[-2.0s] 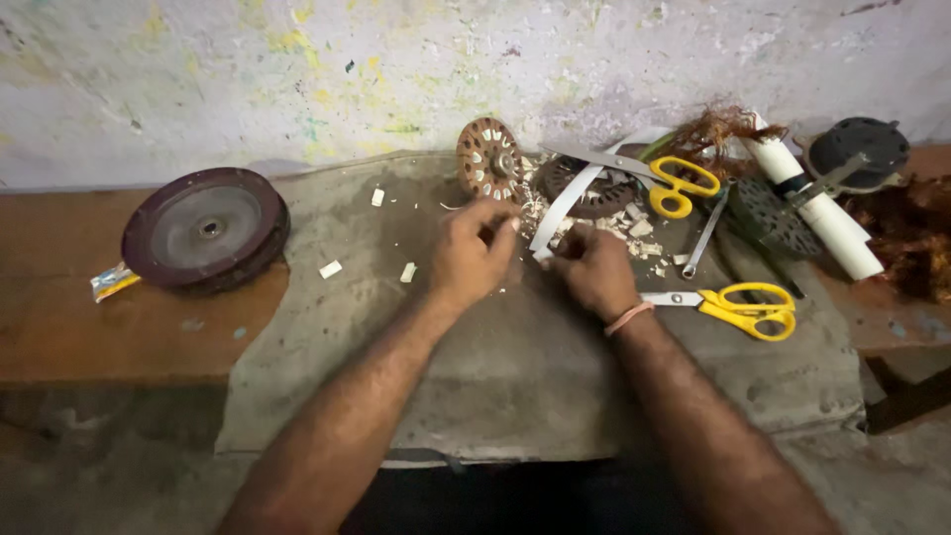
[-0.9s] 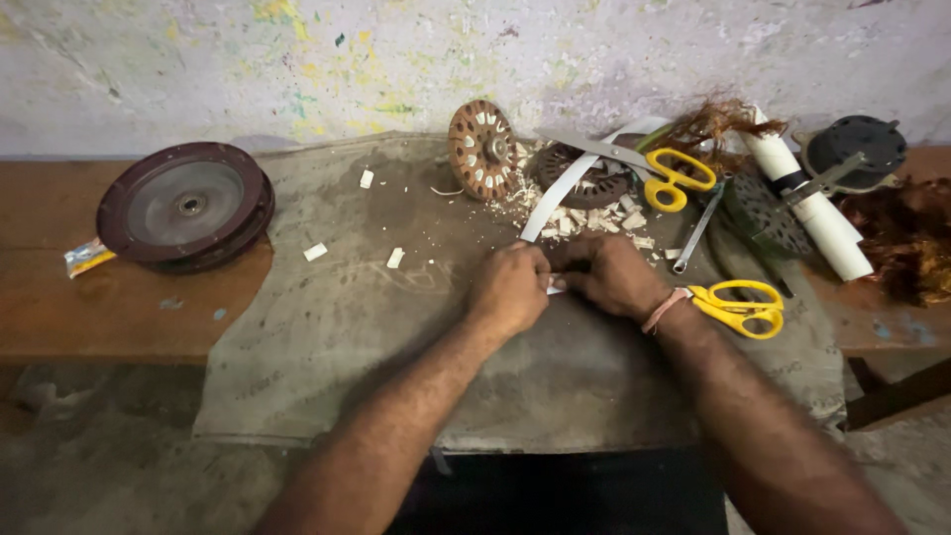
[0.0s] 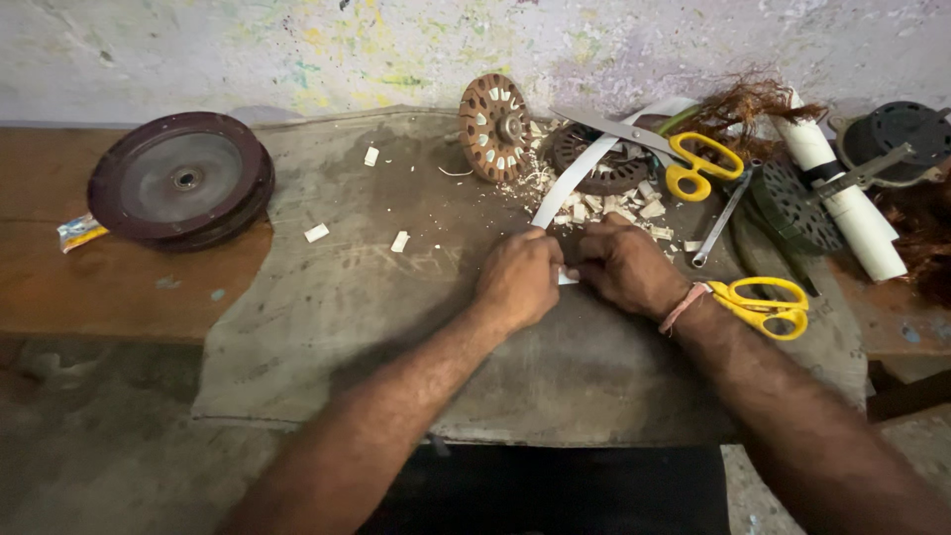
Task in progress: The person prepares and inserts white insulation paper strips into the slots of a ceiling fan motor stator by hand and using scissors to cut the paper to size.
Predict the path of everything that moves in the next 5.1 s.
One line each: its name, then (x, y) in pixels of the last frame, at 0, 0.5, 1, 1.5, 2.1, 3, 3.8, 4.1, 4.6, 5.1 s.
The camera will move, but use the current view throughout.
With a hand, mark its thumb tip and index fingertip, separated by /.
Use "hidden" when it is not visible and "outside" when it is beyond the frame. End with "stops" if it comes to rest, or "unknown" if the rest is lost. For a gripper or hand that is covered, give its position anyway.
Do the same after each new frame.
yellow-handled scissors: (716, 297) (724, 300) (733, 295) (728, 298) (711, 317) (701, 293) (703, 305) (693, 281) (688, 290) (695, 292)
small white insulation paper piece: (566, 276) (567, 280) (566, 275) (566, 277) (570, 266) (571, 269) (576, 261) stops
left hand: (557, 269)/(555, 265) (554, 272)/(557, 271) (541, 275)/(559, 270) (557, 287)/(555, 274) (575, 270)/(561, 263) (565, 300)/(559, 283) (579, 305)/(564, 277) (583, 311)/(560, 263) (539, 284)/(572, 232) (540, 278)/(564, 229)
right hand: (575, 275)/(577, 264) (583, 277)/(581, 273) (597, 283)/(577, 273) (641, 296)/(635, 280) (591, 274)/(598, 259) (587, 274)/(575, 249) (598, 253)/(603, 246) (589, 281)/(578, 266) (602, 286)/(573, 256) (601, 291)/(575, 269)

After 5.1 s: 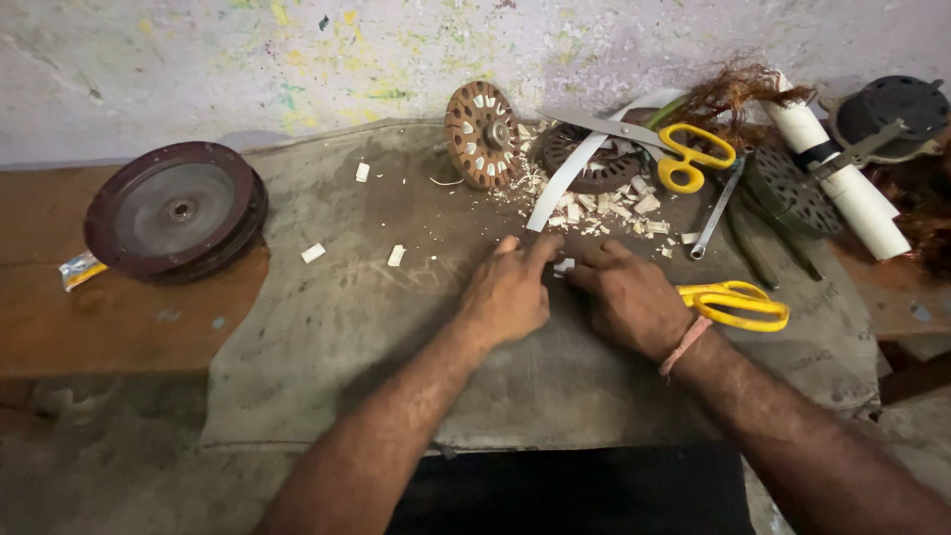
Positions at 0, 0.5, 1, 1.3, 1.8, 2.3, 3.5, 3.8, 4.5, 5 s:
yellow-handled scissors: (688, 296) (697, 298) (711, 313) (726, 309) (723, 307) (715, 298) (710, 297) (707, 296) (708, 295) (717, 298)
left hand: (536, 287)/(556, 238) (546, 274)/(555, 253) (548, 275)/(563, 257) (552, 255)/(548, 254) (553, 260)/(551, 256) (550, 266)/(551, 266) (554, 270)/(553, 268) (553, 269)/(552, 268) (549, 274)/(551, 271) (543, 280)/(552, 279)
right hand: (597, 298)/(569, 277) (607, 305)/(581, 288) (618, 316)/(612, 300) (609, 293)/(638, 294) (548, 469)/(574, 459) (632, 277)/(632, 265) (578, 277)/(577, 264) (579, 279)/(573, 267) (583, 278)/(574, 273) (604, 295)/(581, 277)

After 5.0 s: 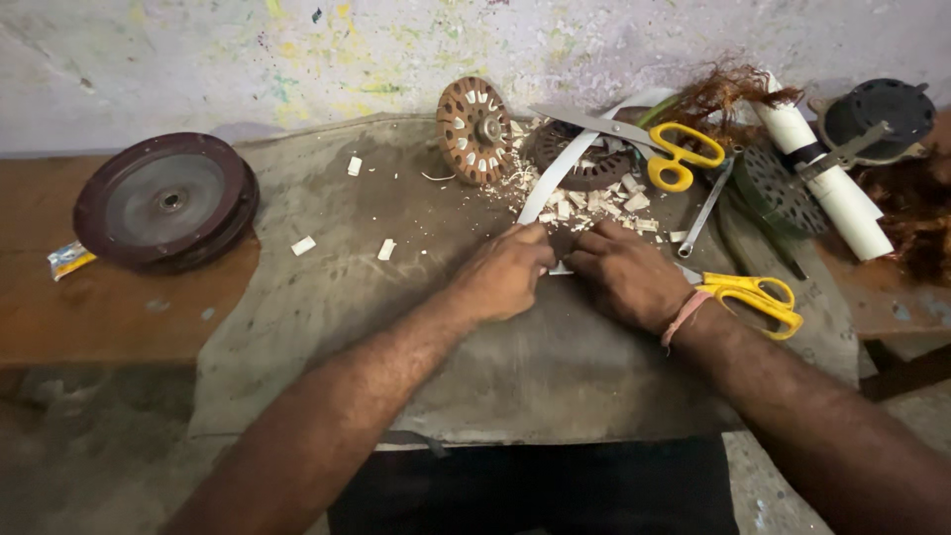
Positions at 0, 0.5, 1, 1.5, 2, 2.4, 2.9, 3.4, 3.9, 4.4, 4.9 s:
yellow-handled scissors: (709, 285) (720, 289) (727, 271) (694, 277) (685, 261) (680, 261) (677, 260) (679, 281) (675, 294) (678, 297) (682, 298)
small white insulation paper piece: (559, 269) (562, 271) (564, 262) (567, 258) (564, 254) (562, 252) (566, 250) (571, 257) (565, 263) (567, 255) (571, 258)
left hand: (536, 271)/(545, 270) (554, 279)/(550, 270) (572, 270)/(551, 265) (568, 268)/(553, 264) (569, 285)/(561, 268) (568, 286)/(560, 269) (571, 281)/(561, 266) (568, 282)/(559, 256) (548, 283)/(560, 219) (547, 280)/(558, 224) (554, 267)/(567, 223)
right hand: (597, 285)/(574, 268) (652, 265)/(644, 256) (632, 262)/(620, 229) (584, 261)/(603, 252) (578, 258)/(591, 246) (577, 257)/(582, 249) (581, 244)/(592, 241) (588, 269)/(580, 253) (599, 280)/(575, 258) (599, 296)/(577, 270) (604, 302)/(582, 278)

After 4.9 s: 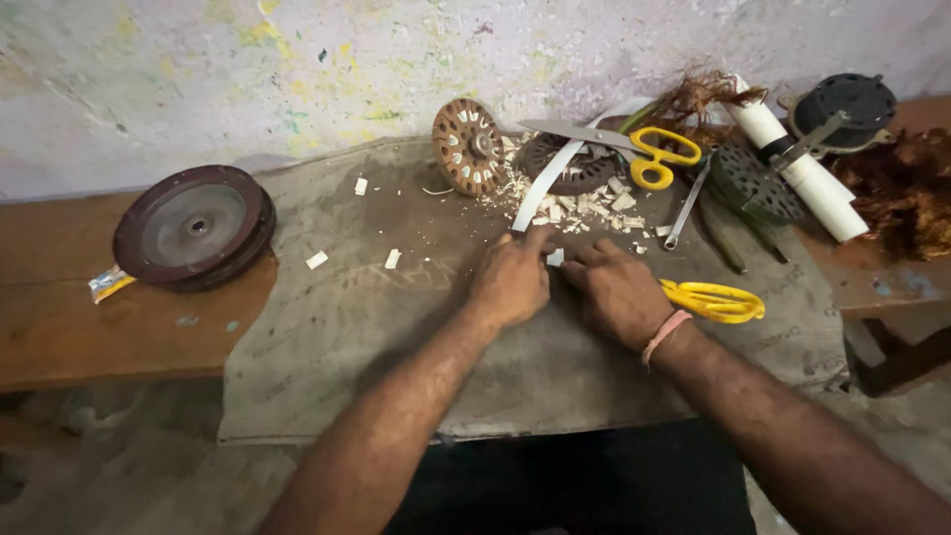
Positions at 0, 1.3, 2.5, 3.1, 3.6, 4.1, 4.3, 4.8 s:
yellow-handled scissors: (669, 293) (687, 309) stops
small white insulation paper piece: (554, 257) (502, 149) (466, 129) (463, 137) (450, 123) (454, 131) stops
left hand: (540, 267)/(549, 225) (504, 150)/(504, 120) (456, 129)/(456, 123) (455, 138)/(452, 135) (441, 131)/(436, 125) (447, 134)/(445, 127) (446, 139)/(449, 130) (412, 102)/(432, 87)
right hand: (586, 296)/(565, 275) (511, 134)/(511, 121) (477, 126)/(481, 125) (479, 133)/(481, 131) (451, 127)/(440, 99) (452, 131)/(448, 117) (456, 131)/(455, 114) (463, 138)/(466, 123)

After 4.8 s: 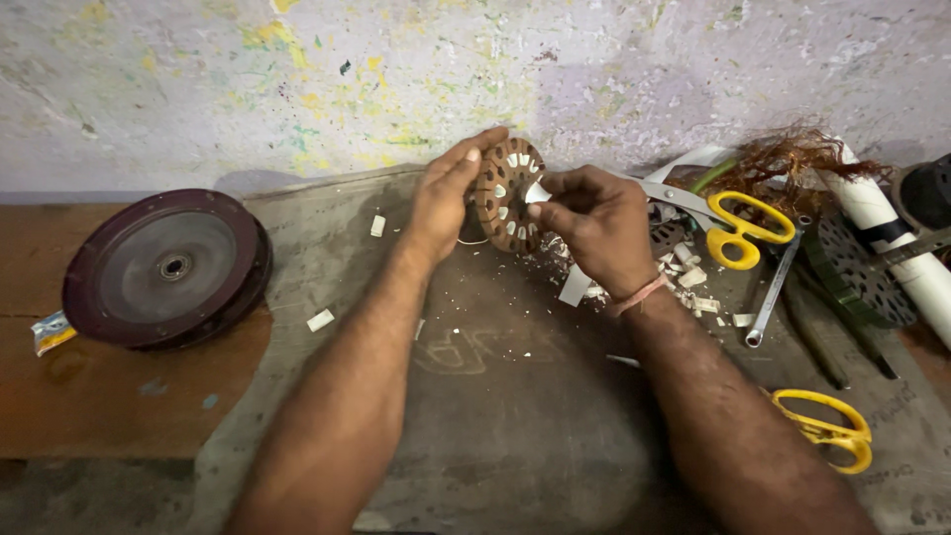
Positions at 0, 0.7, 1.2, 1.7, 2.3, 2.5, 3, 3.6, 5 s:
small white insulation paper piece: (536, 193) (535, 203) (541, 211) (540, 214) (544, 207) (545, 208) (540, 205) (543, 206) (535, 200)
rusty brown slotted fan stator with white inserts: (510, 196) (527, 213) (532, 217) (531, 217) (530, 213) stops
left hand: (475, 152)/(499, 133) (518, 206)/(537, 162) (526, 221)/(544, 173) (526, 219)/(546, 173) (528, 211)/(543, 164) (525, 209)/(540, 163) (525, 209)/(538, 163) (526, 208)/(539, 160) (519, 205)/(516, 195)
right hand: (539, 208)/(544, 189) (541, 214)/(544, 207) (543, 211)/(551, 217) (541, 221)/(546, 216) (538, 219)/(560, 208) (549, 225)/(568, 211) (547, 222)/(549, 211) (549, 220)/(560, 208) (544, 225)/(553, 203)

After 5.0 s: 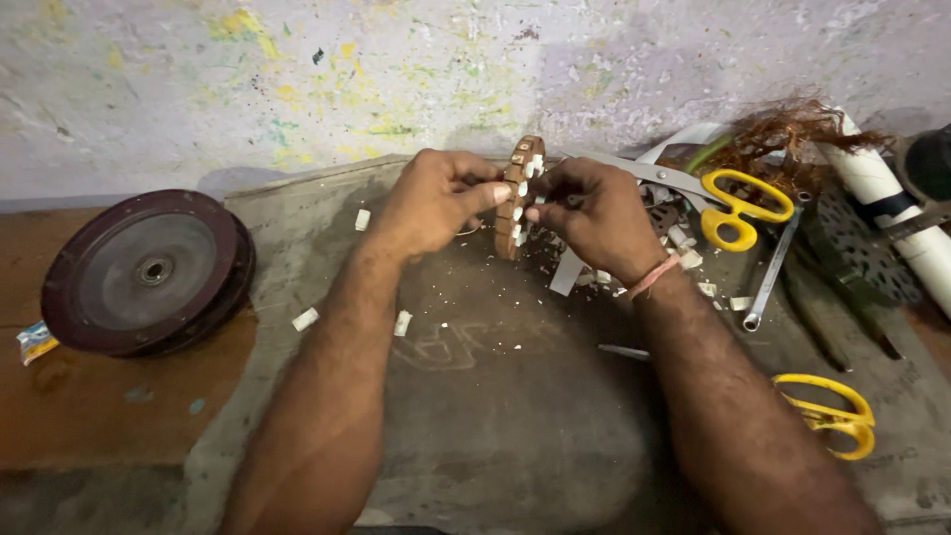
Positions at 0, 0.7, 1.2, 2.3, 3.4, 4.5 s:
rusty brown slotted fan stator with white inserts: (519, 198) (518, 194) (522, 198) (516, 192) (502, 185) (506, 189)
left hand: (505, 195)/(502, 184) (498, 183)/(501, 183) (502, 187)/(509, 181) (485, 174)/(494, 166) (486, 167)/(467, 168) (449, 124)/(444, 126)
right hand: (532, 215)/(541, 191) (531, 206)/(535, 190) (533, 190)/(537, 190) (559, 171)/(559, 163) (547, 174)/(550, 156) (583, 244)/(587, 231)

